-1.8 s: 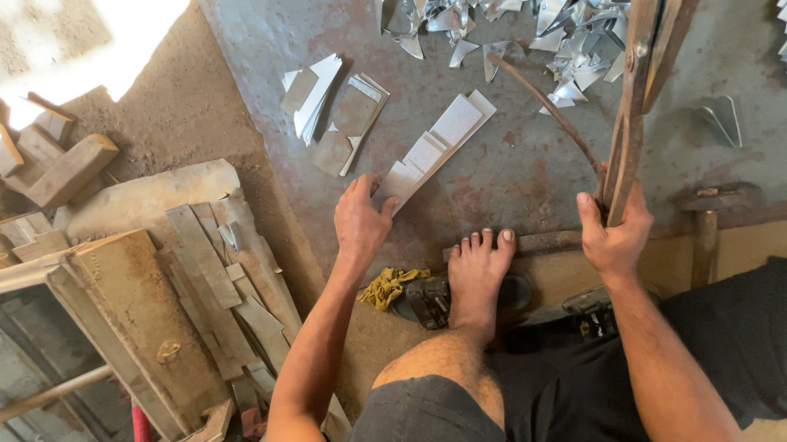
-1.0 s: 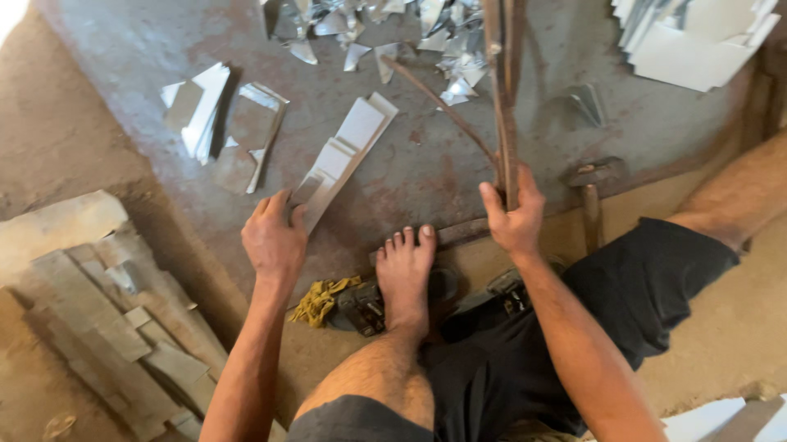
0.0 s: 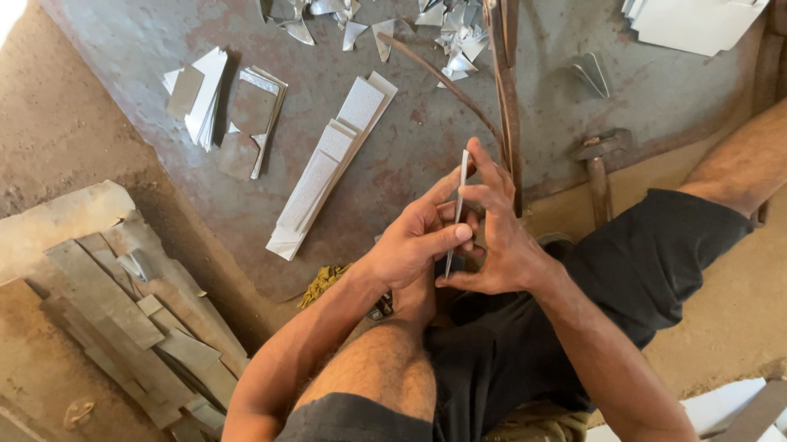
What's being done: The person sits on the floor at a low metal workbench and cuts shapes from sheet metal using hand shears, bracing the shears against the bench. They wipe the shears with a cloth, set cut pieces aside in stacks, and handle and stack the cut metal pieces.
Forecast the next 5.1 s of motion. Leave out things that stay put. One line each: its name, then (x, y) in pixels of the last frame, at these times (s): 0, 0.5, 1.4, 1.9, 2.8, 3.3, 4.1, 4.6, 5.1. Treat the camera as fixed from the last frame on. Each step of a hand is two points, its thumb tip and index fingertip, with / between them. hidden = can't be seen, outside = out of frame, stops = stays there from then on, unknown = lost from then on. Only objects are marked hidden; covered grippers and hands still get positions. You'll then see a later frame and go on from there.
large rusty hand shears: (503, 61) (503, 61) (503, 61) (520, 50) (524, 29) (521, 48) (518, 48) (516, 52) (512, 43)
short sheet metal strip: (459, 211) (457, 202) (478, 205) outside outside outside outside stops
left hand: (468, 231)/(475, 164) (457, 212)/(468, 158) (478, 195)/(490, 206) outside outside outside outside outside outside
right hand: (436, 280)/(462, 185) (462, 276)/(511, 186) (509, 200)/(513, 186) (504, 285)/(504, 277) (510, 266)/(492, 254) (508, 252)/(493, 234) (510, 272)/(496, 252) (506, 270)/(494, 249) (506, 257)/(508, 227)

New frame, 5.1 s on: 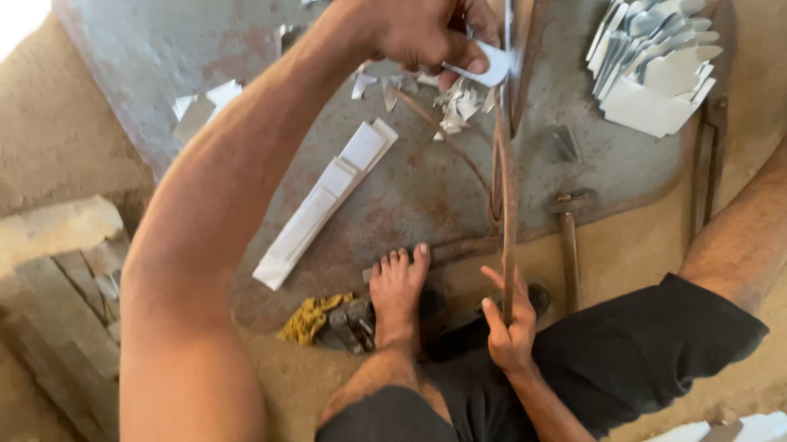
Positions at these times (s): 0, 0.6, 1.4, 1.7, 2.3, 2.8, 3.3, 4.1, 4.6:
large rusty hand shears: (503, 110) (499, 114) (499, 114) (499, 114) (483, 117) (480, 113) (489, 111) (491, 121) (490, 125)
short sheet metal strip: (482, 61) (464, 243) hidden hidden hidden hidden hidden hidden hidden
short sheet metal strip: hidden hidden (310, 211) (309, 212) (302, 210) (303, 207) (299, 211) (305, 212) (404, 247)
left hand: (483, 71)/(479, 71) (457, 258)/(455, 227) (335, 215)/(312, 188) (317, 211)/(305, 189) (310, 210)/(299, 190) (307, 206)/(298, 188) (305, 209)/(296, 195) (301, 209)/(292, 197) (419, 246)/(422, 200)
right hand: (487, 297)/(490, 270) (480, 254)/(485, 229) (514, 197)/(541, 161) (485, 233)/(523, 197) (460, 221)/(474, 190) (460, 215)/(478, 186) (458, 219)/(470, 207) (456, 226)/(474, 202) (392, 313)/(420, 223)

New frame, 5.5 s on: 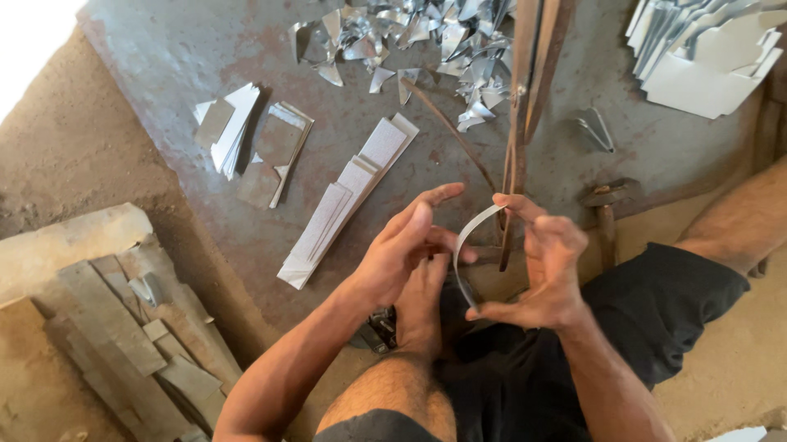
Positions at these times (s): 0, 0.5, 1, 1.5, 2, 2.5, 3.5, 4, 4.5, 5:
short sheet metal strip: (460, 243) (477, 231) (480, 217) (496, 61) (509, 64) (511, 58) (505, 44) (496, 44) (468, 235) (615, 158)
left hand: (441, 227)/(462, 187) (479, 238)/(480, 219) (473, 202)/(478, 214) (495, 67)/(505, 62) (508, 68)/(516, 63) (511, 62)/(520, 55) (506, 51)/(506, 56) (501, 24)/(510, 21) (463, 242)/(471, 226) (436, 250)/(431, 235)
right hand: (474, 316)/(540, 217) (503, 236)/(511, 215) (507, 241)/(541, 202) (489, 335)/(478, 336) (494, 322)/(477, 320) (489, 289)/(480, 272) (489, 294)/(480, 276) (491, 252)/(524, 222) (467, 250)/(476, 217) (606, 164)/(619, 143)

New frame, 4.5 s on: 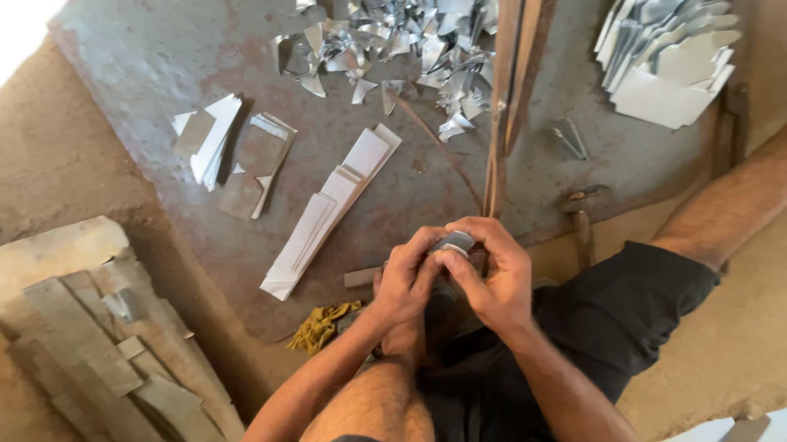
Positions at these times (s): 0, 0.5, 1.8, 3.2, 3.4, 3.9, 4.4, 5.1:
large rusty hand shears: (499, 129) (499, 129) (434, 81) (450, 110) stops
short sheet metal strip: (451, 243) (588, 166) hidden hidden hidden hidden hidden hidden
short sheet metal strip: (307, 228) (307, 228) (307, 228) (334, 212) (420, 245) (429, 250) (447, 239) (392, 41)
left hand: (447, 249)/(454, 234) (420, 258)/(415, 243) (363, 288)/(367, 266) (337, 226)/(325, 187) (422, 263)/(417, 194) (435, 262)/(442, 200) (451, 252)/(452, 223) (382, 43)/(401, 44)
right hand: (451, 258)/(459, 225) (580, 172)/(591, 152) (444, 173)/(466, 127) (411, 279)/(459, 209) (395, 313)/(421, 229) (429, 320)/(468, 239) (477, 241)/(485, 218) (462, 284)/(491, 232)

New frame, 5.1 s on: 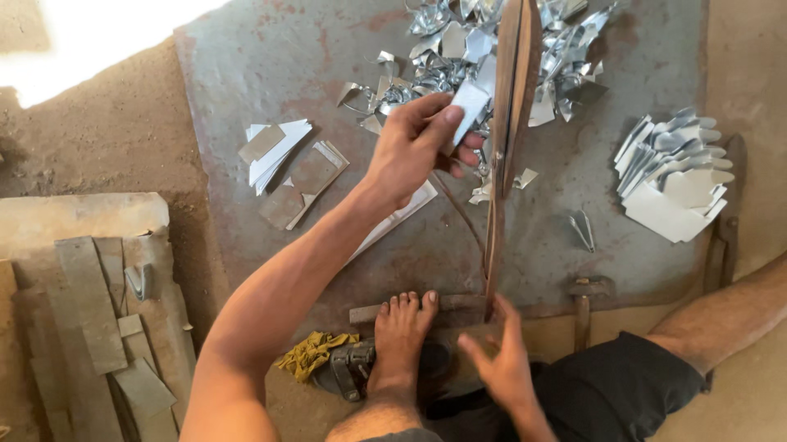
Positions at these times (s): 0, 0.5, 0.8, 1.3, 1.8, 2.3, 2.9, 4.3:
short sheet metal strip: (465, 113) (492, 137) (495, 135) (498, 131) (494, 128) (492, 127) (486, 136) (604, 271)
left hand: (456, 113)/(469, 117) (485, 132)/(500, 139) (488, 128)/(503, 138) (489, 127)/(501, 140) (490, 122)/(493, 150) (493, 120)/(475, 144) (494, 129)/(471, 142) (460, 310)/(460, 287)
right hand: (463, 338)/(500, 294) (482, 382)/(471, 386) (485, 390)/(473, 392) (478, 361)/(468, 352) (476, 343)/(464, 325) (473, 348)/(462, 334) (471, 369)/(459, 354) (584, 270)/(595, 249)

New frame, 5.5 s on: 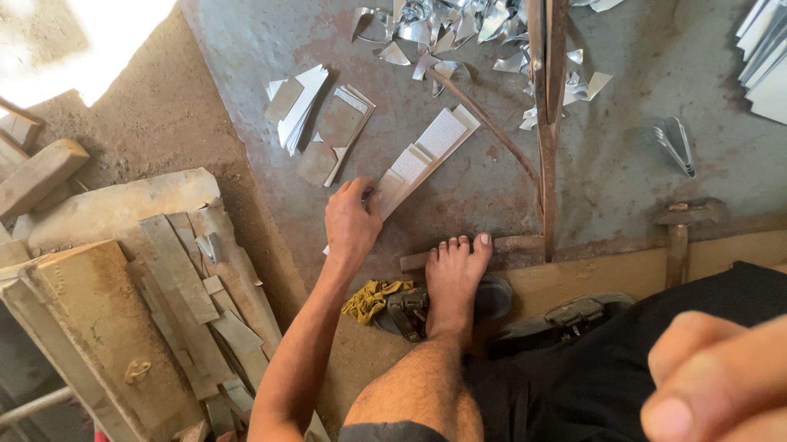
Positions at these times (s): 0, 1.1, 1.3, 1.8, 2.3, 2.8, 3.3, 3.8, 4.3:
short sheet metal strip: (379, 196) (372, 193) (373, 191) (374, 193) (371, 193) (376, 194) (375, 191) (374, 194) (465, 231)
left hand: (379, 197)/(372, 184) (374, 197)/(367, 189) (372, 198)/(365, 191) (380, 203)/(367, 188) (376, 203)/(363, 184) (377, 205)/(370, 187) (378, 204)/(372, 182) (386, 208)/(384, 193) (475, 237)/(491, 196)
right hand: (677, 437)/(659, 358) (653, 319)/(688, 200) (629, 296)/(660, 200) (586, 279)/(606, 212) (566, 270)/(580, 212) (549, 261)/(557, 213) (530, 262)/(534, 220) (512, 269)/(515, 226) (453, 299)/(478, 210)

